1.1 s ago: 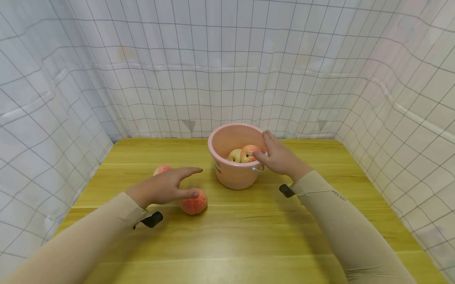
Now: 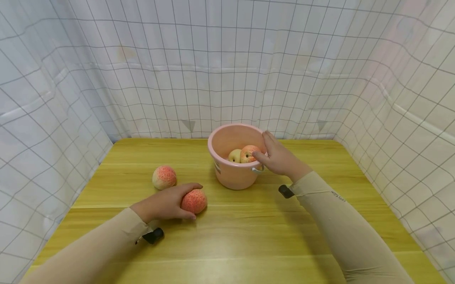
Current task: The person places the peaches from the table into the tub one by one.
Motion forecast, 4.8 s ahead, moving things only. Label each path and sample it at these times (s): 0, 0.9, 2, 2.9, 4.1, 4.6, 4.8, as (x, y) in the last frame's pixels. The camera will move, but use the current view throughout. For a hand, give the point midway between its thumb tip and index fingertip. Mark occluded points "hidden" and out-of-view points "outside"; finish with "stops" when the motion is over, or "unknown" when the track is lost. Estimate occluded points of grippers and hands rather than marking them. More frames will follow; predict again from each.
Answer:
red and yellow peach: (194, 202) (194, 201) (193, 199) (191, 188) (194, 170) (199, 158) (202, 153)
left hand: (193, 201) (193, 202) (192, 199) (191, 188) (194, 171) (200, 159) (203, 153)

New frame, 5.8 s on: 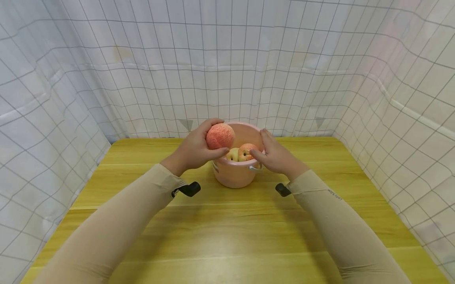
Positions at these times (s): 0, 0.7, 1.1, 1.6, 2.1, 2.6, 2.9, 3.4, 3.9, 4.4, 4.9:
red and yellow peach: (220, 137) (226, 137) (228, 138) (228, 139) (224, 149) stops
left hand: (220, 137) (226, 137) (228, 138) (227, 137) (224, 132) (210, 133) (197, 137) (178, 150) (166, 164) (162, 171) (165, 174)

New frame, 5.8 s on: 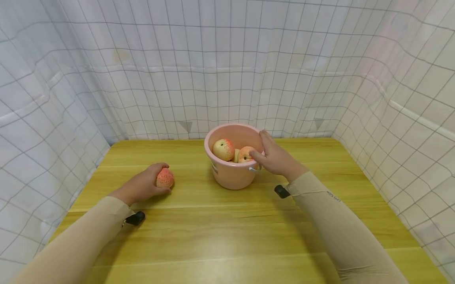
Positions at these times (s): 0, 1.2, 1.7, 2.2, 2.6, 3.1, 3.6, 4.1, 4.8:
red and yellow peach: (164, 178) (165, 179) (165, 175) (164, 167) (165, 163) (170, 155) (178, 150) (184, 144) (197, 138)
left hand: (163, 178) (164, 179) (164, 174) (163, 167) (165, 162) (171, 154) (178, 149) (185, 143) (198, 137)

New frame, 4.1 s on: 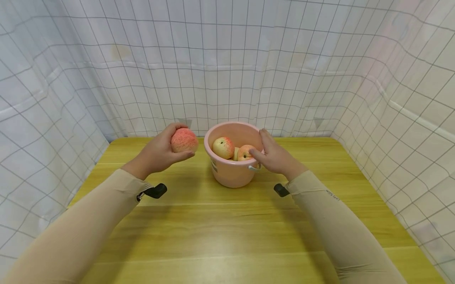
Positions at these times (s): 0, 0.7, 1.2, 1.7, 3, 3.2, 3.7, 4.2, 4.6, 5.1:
red and yellow peach: (184, 142) (197, 136) (208, 133) (218, 134) (229, 136) (229, 136) (230, 136) (231, 137) (235, 154) (235, 154)
left hand: (185, 141) (198, 135) (209, 132) (218, 132) (229, 135) (229, 135) (230, 135) (230, 136) (229, 133) (223, 132)

